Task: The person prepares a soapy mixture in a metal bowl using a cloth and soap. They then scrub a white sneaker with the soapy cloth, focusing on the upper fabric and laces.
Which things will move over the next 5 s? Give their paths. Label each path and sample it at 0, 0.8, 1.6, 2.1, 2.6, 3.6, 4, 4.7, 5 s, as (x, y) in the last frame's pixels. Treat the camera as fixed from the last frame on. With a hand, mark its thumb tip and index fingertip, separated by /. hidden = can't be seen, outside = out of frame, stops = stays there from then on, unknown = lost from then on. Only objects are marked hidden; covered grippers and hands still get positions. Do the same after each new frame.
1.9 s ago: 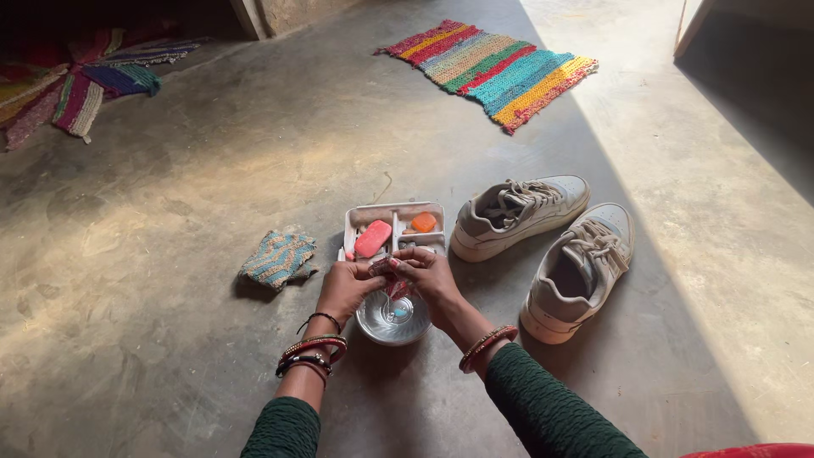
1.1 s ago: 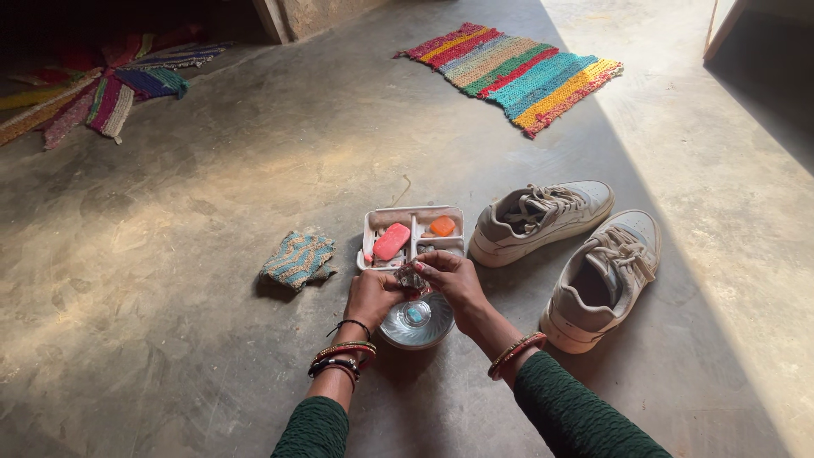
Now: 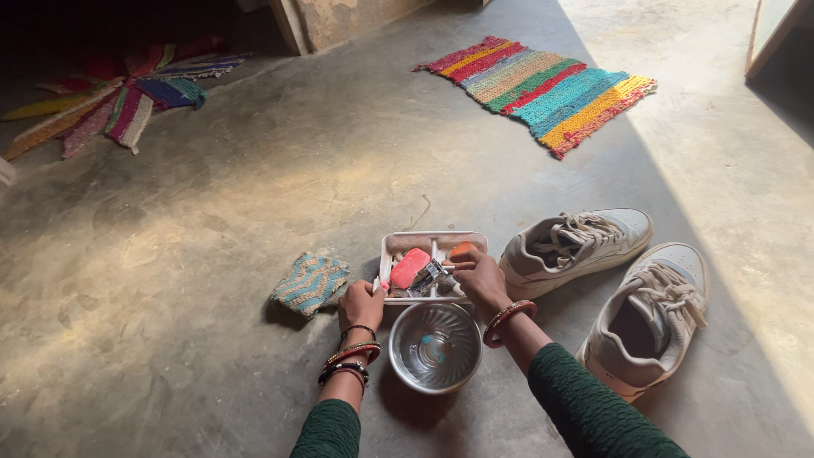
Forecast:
small foil soap sachet: (429, 274) (192, 420) (192, 435) stops
white compartment soap tray: (432, 266) (194, 437) (184, 456) stops
teal and beige knitted cloth: (310, 282) (310, 282) (396, 277) (408, 312) (414, 363) (412, 361) (417, 342) (421, 354) (413, 344)
left hand: (384, 285)/(374, 290) (128, 434)/(111, 425) (382, 274)/(363, 248) (388, 332)/(392, 303) (392, 345)/(398, 317) (396, 346)/(397, 324) (393, 343)/(396, 324) (382, 338)/(391, 319) (416, 314)/(416, 308)
right hand: (458, 274)/(455, 258) (414, 299)/(403, 286) (407, 315)/(422, 273) (421, 331)/(429, 312) (425, 359)/(417, 350) (420, 358)/(407, 345) (421, 337)/(403, 321) (426, 354)/(409, 336) (420, 331)/(414, 299)

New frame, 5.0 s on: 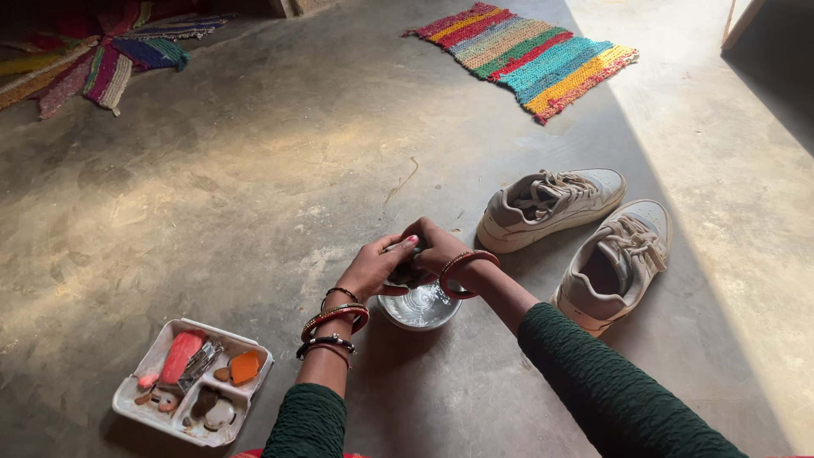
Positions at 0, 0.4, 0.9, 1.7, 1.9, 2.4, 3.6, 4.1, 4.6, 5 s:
teal and beige knitted cloth: (407, 268) (406, 278) (414, 286) (414, 291) (414, 286) (405, 258) (408, 267) (414, 282) (416, 271) (411, 290)
left hand: (409, 246)/(409, 245) (398, 287)/(403, 270) (394, 270)/(400, 258) (378, 284)/(386, 265) (379, 284)/(387, 261) (376, 284)/(388, 260) (384, 276)/(386, 257) (380, 285)/(387, 262) stops
right hand: (413, 261)/(407, 235) (418, 295)/(404, 260) (423, 285)/(403, 272) (428, 299)/(413, 282) (427, 282)/(411, 270) (405, 273)/(414, 259) (396, 278)/(403, 265) (411, 288)/(405, 281) (406, 276)/(395, 267) (422, 299)/(405, 280)

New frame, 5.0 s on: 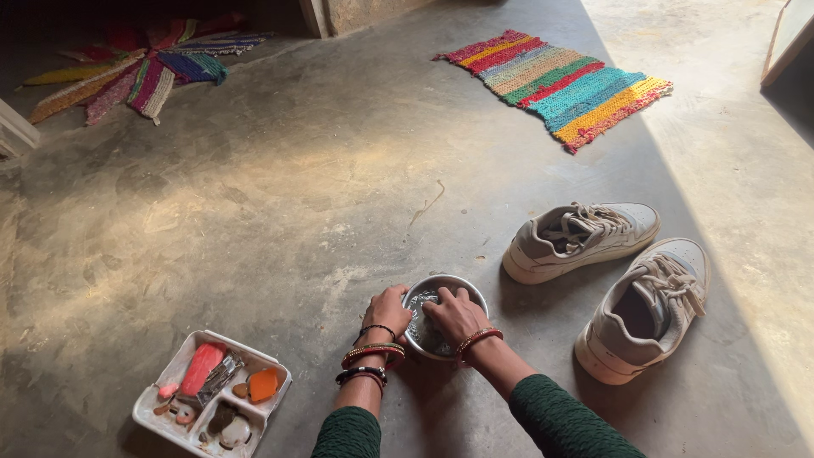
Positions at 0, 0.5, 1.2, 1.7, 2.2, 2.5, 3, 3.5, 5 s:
teal and beige knitted cloth: (432, 321) (437, 285) (432, 325) (446, 296) (432, 294) (428, 293) (437, 302) (432, 297) (498, 264)
white sneaker: (645, 308) (645, 308) (645, 308) (645, 308) (645, 308) (645, 308) (645, 308) (645, 308) (663, 253)
left hand: (406, 314)/(409, 290) (405, 316)/(412, 296) (401, 310)/(412, 289) (406, 297)/(405, 280) (414, 275)/(426, 274) (416, 251)/(441, 273) (412, 266)/(431, 279) (431, 270)/(434, 288) (519, 248)/(509, 253)
right hand: (443, 331)/(427, 310) (436, 288)/(446, 278) (439, 321)/(422, 310) (447, 305)/(431, 287) (428, 310)/(428, 292) (427, 310)/(433, 283) (444, 285)/(440, 261) (447, 268)/(432, 252) (707, 247)/(723, 239)

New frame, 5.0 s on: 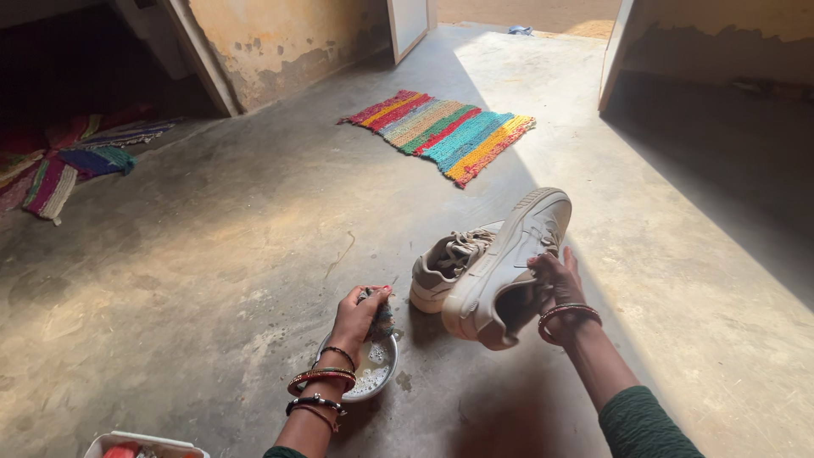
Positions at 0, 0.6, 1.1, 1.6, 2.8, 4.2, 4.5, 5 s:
teal and beige knitted cloth: (376, 305) (431, 298) (415, 244) (450, 260) (382, 286) (377, 289) (377, 291) (457, 330)
white sneaker: (511, 268) (502, 261) (525, 244) (548, 316) (526, 241) (519, 309) (504, 260) (534, 316)
left hand: (389, 288)/(388, 292) (482, 327)/(439, 286) (465, 303)/(436, 236) (489, 340)/(492, 263) (406, 285)/(381, 263) (401, 286)/(381, 271) (401, 282)/(378, 267) (461, 352)/(465, 296)
right hand: (537, 258)/(559, 247) (535, 278)/(554, 225) (544, 285)/(650, 217) (525, 354)/(516, 266) (521, 298)/(557, 230) (506, 332)/(497, 275) (498, 309)/(517, 241) (521, 328)/(490, 301)

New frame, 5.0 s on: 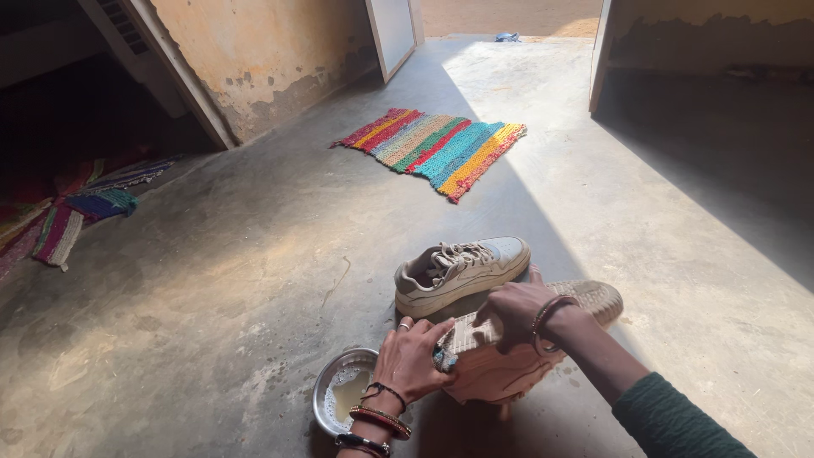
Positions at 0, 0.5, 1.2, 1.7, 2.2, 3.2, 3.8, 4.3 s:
teal and beige knitted cloth: (444, 358) (433, 344) (439, 307) (531, 315) (505, 326) (496, 337) (500, 292) (498, 338)
white sneaker: (521, 338) (488, 305) (490, 328) (491, 324) (482, 323) stops
left hand: (449, 381)/(450, 321) (448, 337)/(442, 357) (414, 282)/(418, 271) (511, 341)/(480, 325) (489, 353)/(472, 309) (484, 359)/(475, 316) (482, 357)/(478, 316) (480, 352)/(477, 317)
right hand: (510, 351)/(477, 324) (518, 317)/(542, 296) (476, 323)/(485, 284) (533, 313)/(530, 287) (498, 338)/(510, 308) (501, 342)/(496, 323) (507, 299)/(492, 280) (504, 354)/(493, 330)

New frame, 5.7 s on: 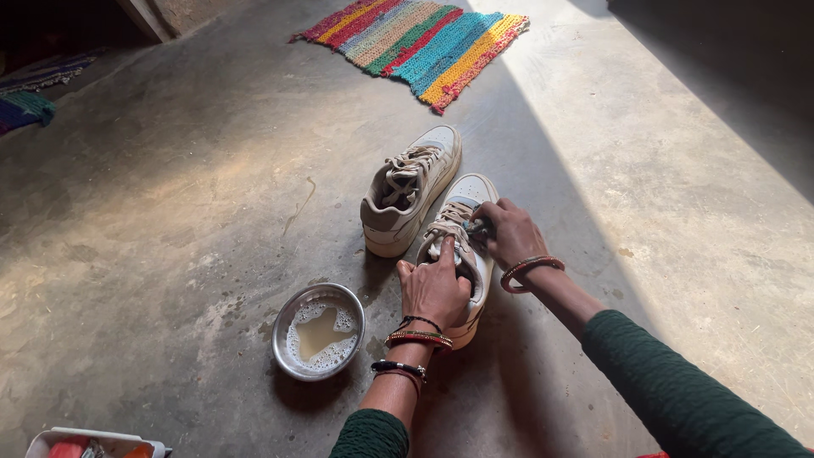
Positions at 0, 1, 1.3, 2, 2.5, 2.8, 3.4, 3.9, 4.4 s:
teal and beige knitted cloth: (481, 228) (476, 250) (480, 242) (476, 251) (471, 247) (476, 229) (479, 259) (480, 219) (477, 217)
left hand: (456, 280)/(447, 233) (453, 274)/(449, 238) (450, 272)/(450, 235) (452, 271)/(447, 245) (451, 271)/(447, 245) (452, 271)/(450, 245) (452, 272)/(443, 233) (452, 272)/(438, 228) (457, 275)/(432, 223)
right hand: (486, 234)/(475, 217) (488, 262)/(479, 235) (492, 251)/(481, 225) (485, 261)/(474, 240) (484, 256)/(474, 234) (485, 235)/(477, 215) (491, 267)/(478, 248) (483, 223)/(479, 209) (482, 225)/(479, 206)

